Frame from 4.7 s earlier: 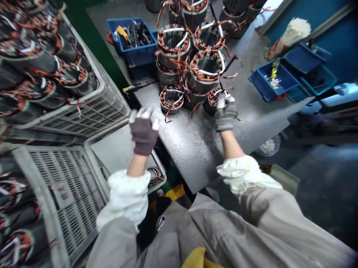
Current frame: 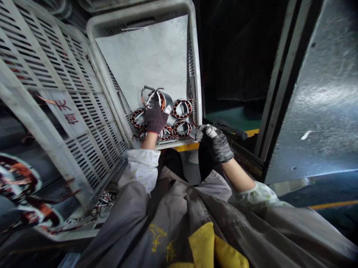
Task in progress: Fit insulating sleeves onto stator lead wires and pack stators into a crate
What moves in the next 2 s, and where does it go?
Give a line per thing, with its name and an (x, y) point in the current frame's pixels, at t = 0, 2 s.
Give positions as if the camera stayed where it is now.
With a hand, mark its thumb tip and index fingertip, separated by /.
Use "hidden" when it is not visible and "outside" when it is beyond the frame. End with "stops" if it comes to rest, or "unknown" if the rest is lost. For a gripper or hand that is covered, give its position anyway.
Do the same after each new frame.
left hand: (167, 109)/(160, 105) (309, 139)/(294, 127)
right hand: (203, 126)/(200, 130) outside

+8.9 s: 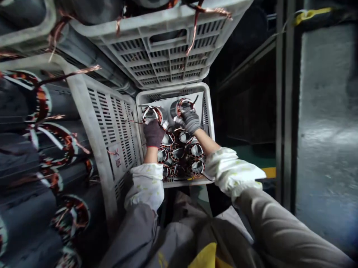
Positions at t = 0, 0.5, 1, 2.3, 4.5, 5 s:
copper-wound stator: (152, 117) (156, 125) stops
copper-wound stator: (182, 109) (173, 121) stops
copper-wound stator: hidden hidden outside (340, 172) hidden hidden
copper-wound stator: hidden hidden outside outside hidden (195, 123)
left hand: (164, 124)/(158, 124) (171, 139)/(167, 139) outside (351, 153)/(339, 136) unknown
right hand: (173, 120)/(177, 116) (188, 146)/(185, 139) outside outside unknown

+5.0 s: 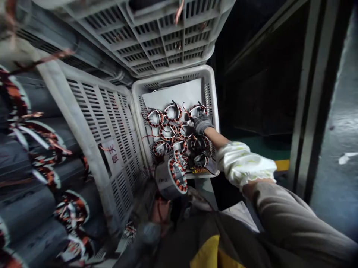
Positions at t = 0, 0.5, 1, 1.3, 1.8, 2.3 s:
right hand: (190, 126)/(190, 119) (210, 123)/(217, 118) (210, 123)/(214, 120) (204, 128)/(205, 121) outside outside

